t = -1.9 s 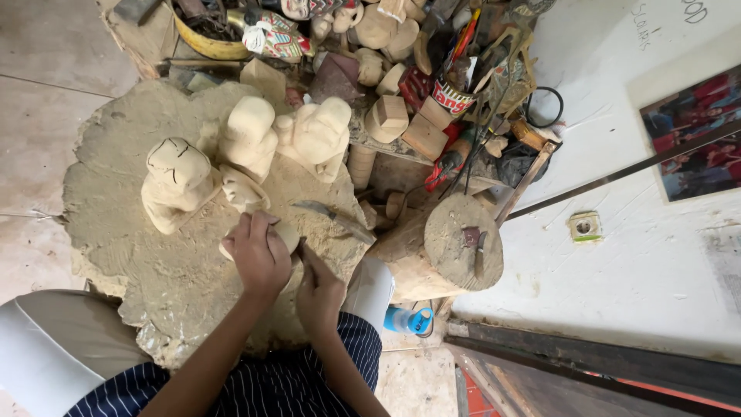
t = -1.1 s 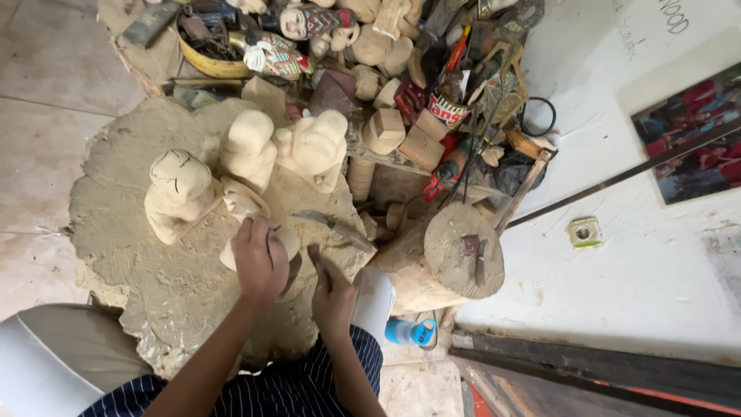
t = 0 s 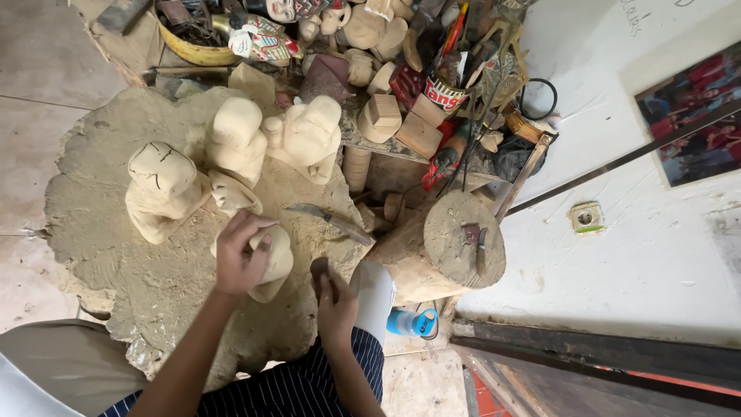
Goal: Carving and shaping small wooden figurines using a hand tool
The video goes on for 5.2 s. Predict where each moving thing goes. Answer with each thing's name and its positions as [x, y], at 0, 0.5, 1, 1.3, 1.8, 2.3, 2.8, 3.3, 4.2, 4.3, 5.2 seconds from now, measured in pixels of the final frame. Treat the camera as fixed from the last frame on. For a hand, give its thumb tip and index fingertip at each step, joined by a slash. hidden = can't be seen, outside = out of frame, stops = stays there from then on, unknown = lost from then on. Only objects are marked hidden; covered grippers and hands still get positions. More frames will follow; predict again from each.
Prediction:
small pale wooden seated figurine: [266, 257] [240, 255] [234, 263] [232, 258] [241, 260] [246, 254] [247, 258] [250, 255] [238, 260] [241, 255] [236, 259]
sandpaper piece with blue-white backing: [320, 271] [263, 271] [253, 249] [262, 258] [264, 242] [267, 239] [278, 248] [273, 236] [256, 244] [265, 256] [273, 251]
left hand: [266, 231]/[276, 222] [247, 236]/[249, 232] [222, 227]/[234, 242] [216, 226]/[231, 238] [205, 233]/[224, 240] [219, 227]/[234, 247] [211, 231]/[228, 250] [218, 233]/[231, 250] [196, 239]/[214, 243] [194, 237]/[212, 245] [186, 243]/[204, 246]
right hand: [321, 280]/[319, 266] [271, 292]/[266, 267] [263, 268]/[253, 244] [272, 280]/[262, 251] [274, 260]/[265, 240] [280, 261]/[267, 240] [286, 259]/[269, 241] [283, 248]/[266, 233] [255, 260]/[256, 239] [262, 275]/[263, 251] [270, 267]/[270, 248]

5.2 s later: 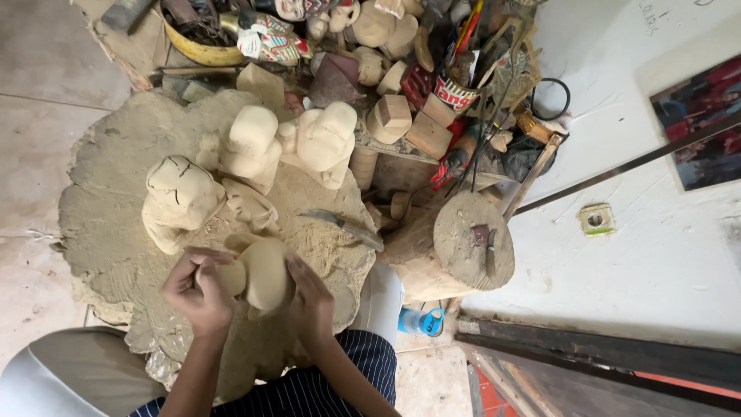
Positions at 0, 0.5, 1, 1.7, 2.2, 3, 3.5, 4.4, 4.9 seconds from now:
small pale wooden seated figurine: [255, 275] [251, 275] [252, 274] [254, 275] [254, 273] [247, 285] [230, 283] [246, 292] [266, 259]
sandpaper piece with blue-white backing: [291, 264] [278, 270] [281, 291] [277, 254] [275, 253] [327, 264] [302, 283] stops
left hand: [205, 260]/[223, 261] [202, 260]/[222, 264] [195, 264]/[216, 265] [209, 262]/[224, 271] [209, 261]/[223, 271] [176, 276]/[195, 278] [200, 271]/[203, 274] [212, 268]/[228, 271] [258, 277]/[243, 243]
right hand: [288, 281]/[289, 262] [281, 287]/[276, 267] [290, 308]/[275, 289] [283, 263]/[261, 252] [284, 262]/[264, 251] [332, 254]/[334, 238] [256, 292]/[248, 259] [285, 288]/[284, 233] [314, 276]/[319, 252]

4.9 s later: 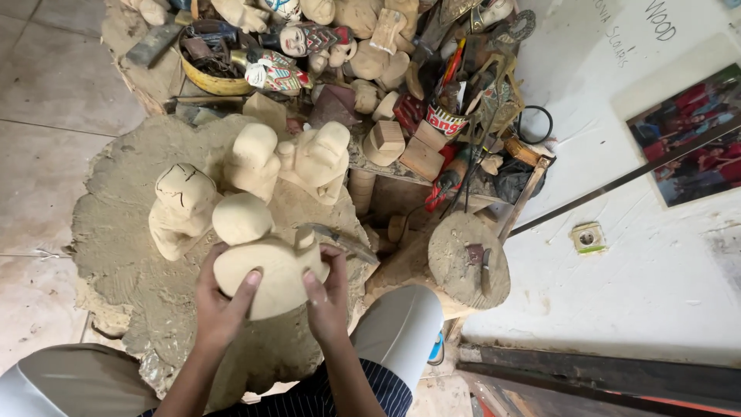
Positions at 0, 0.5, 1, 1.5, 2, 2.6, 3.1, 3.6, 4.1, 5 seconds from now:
small pale wooden seated figurine: [262, 257] [262, 286] [234, 286] [223, 284] [265, 251] [264, 227] [241, 214] [256, 219] [239, 231] [239, 231]
large pale wooden seated figurine: [316, 160] [316, 160] [316, 160] [316, 160] [316, 160] [316, 160] [317, 155] [347, 173] [343, 274] [251, 292]
small jagged wooden carving: [249, 217] [249, 217] [249, 217] [246, 216] [310, 228] [306, 227] [316, 232] stops
left hand: [253, 274]/[241, 245] [242, 271]/[245, 248] [266, 307]/[227, 269] [245, 309]/[206, 269] [274, 277]/[276, 234] [258, 255]/[272, 223] [253, 254]/[268, 212] [272, 253]/[266, 199] [312, 334]/[292, 237] [232, 338]/[210, 277]
right hand: [306, 271]/[311, 252] [293, 281]/[288, 273] [287, 276]/[270, 278] [248, 239]/[257, 213] [336, 239]/[329, 235] [299, 236]/[306, 236] [304, 155]/[334, 114] [356, 193]/[411, 156] [368, 314]/[412, 240] [230, 330]/[272, 262]

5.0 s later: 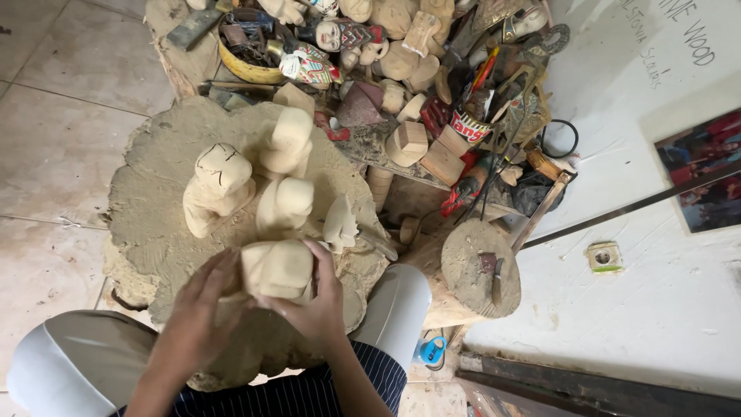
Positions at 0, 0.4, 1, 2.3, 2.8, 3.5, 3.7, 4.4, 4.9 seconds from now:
large pale wooden seated figurine: [276, 271] [288, 243] [273, 275] [263, 258] [247, 256] [246, 256] [249, 255] [261, 257] [263, 253]
sandpaper piece with blue-white backing: hidden hidden [328, 259] [295, 244] [291, 232] [283, 225] [273, 213] [299, 228] [300, 227]
left hand: [255, 314]/[241, 252] [301, 299]/[265, 231] [285, 294]/[255, 247] [231, 228]/[255, 225] [203, 231]/[229, 215] [195, 233]/[222, 215] [203, 231]/[228, 216] [228, 236]/[249, 225] [229, 236]/[249, 223]
right hand: [259, 303]/[304, 241] [271, 262]/[325, 226] [336, 264]/[337, 245] [290, 266]/[295, 257] [279, 271]/[283, 238] [283, 248]/[283, 222] [277, 223]/[268, 209] [300, 258]/[294, 228] [293, 259]/[293, 229]

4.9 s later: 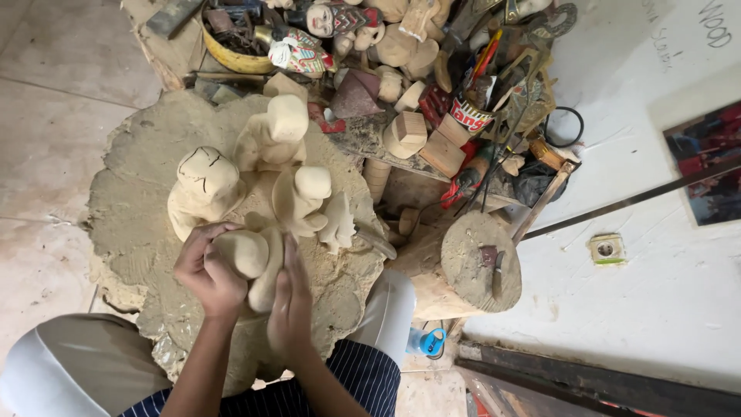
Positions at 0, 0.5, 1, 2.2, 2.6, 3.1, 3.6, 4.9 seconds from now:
large pale wooden seated figurine: [252, 262] [246, 262] [250, 252] [245, 241] [247, 240] [245, 241] [256, 242] [249, 242]
sandpaper piece with blue-white backing: [288, 239] [278, 225] [270, 206] [278, 216] [285, 219] [288, 233] [295, 238] [281, 210]
left hand: [213, 247]/[236, 231] [203, 246]/[229, 231] [204, 237]/[226, 223] [212, 231]/[229, 216] [212, 234]/[228, 218] [209, 234]/[227, 223] [219, 236]/[237, 224] [203, 231]/[225, 219]
right hand: [283, 269]/[283, 235] [283, 260]/[279, 229] [271, 211]/[261, 212] [281, 235]/[273, 209] [284, 238]/[282, 215] [282, 250]/[279, 222] [299, 252]/[292, 229] [283, 205]/[268, 199]

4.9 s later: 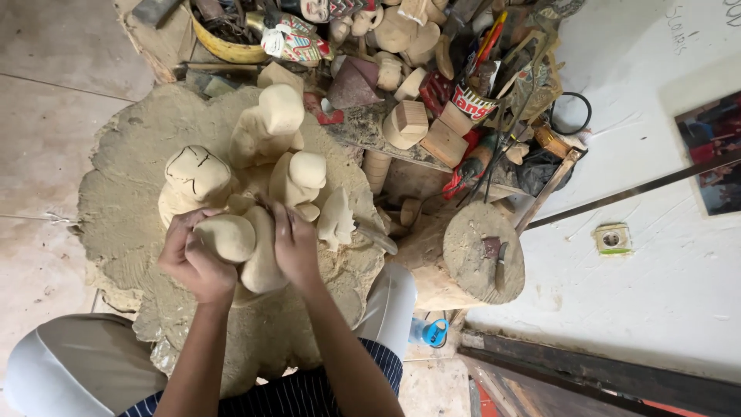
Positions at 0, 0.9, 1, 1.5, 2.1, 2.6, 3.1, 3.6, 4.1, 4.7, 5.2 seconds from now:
large pale wooden seated figurine: [243, 244] [241, 241] [236, 244] [241, 243] [243, 243] [241, 239] [239, 240] [247, 240] [260, 246] [261, 249] [253, 246]
sandpaper piece with blue-white backing: [276, 210] [275, 235] [270, 220] [279, 232] [276, 239] [286, 240] [282, 222] [291, 219] [302, 247] [315, 249] [298, 247]
left hand: [194, 235]/[217, 220] [197, 238]/[214, 218] [196, 239]/[212, 214] [196, 237]/[214, 216] [193, 234]/[219, 213] [194, 236]/[213, 212] [191, 234]/[214, 210] [199, 233]/[222, 211] [212, 234]/[234, 216] [210, 232]/[231, 212] [204, 230]/[227, 214]
right hand: [277, 205]/[262, 198] [264, 269]/[265, 235] [267, 238]/[263, 216] [271, 256]/[266, 228] [265, 265]/[265, 231] [272, 270]/[271, 238] [279, 243]/[270, 220] [285, 224]/[278, 224] [304, 248]/[301, 235] [308, 265]/[308, 238] [298, 260]/[294, 234]

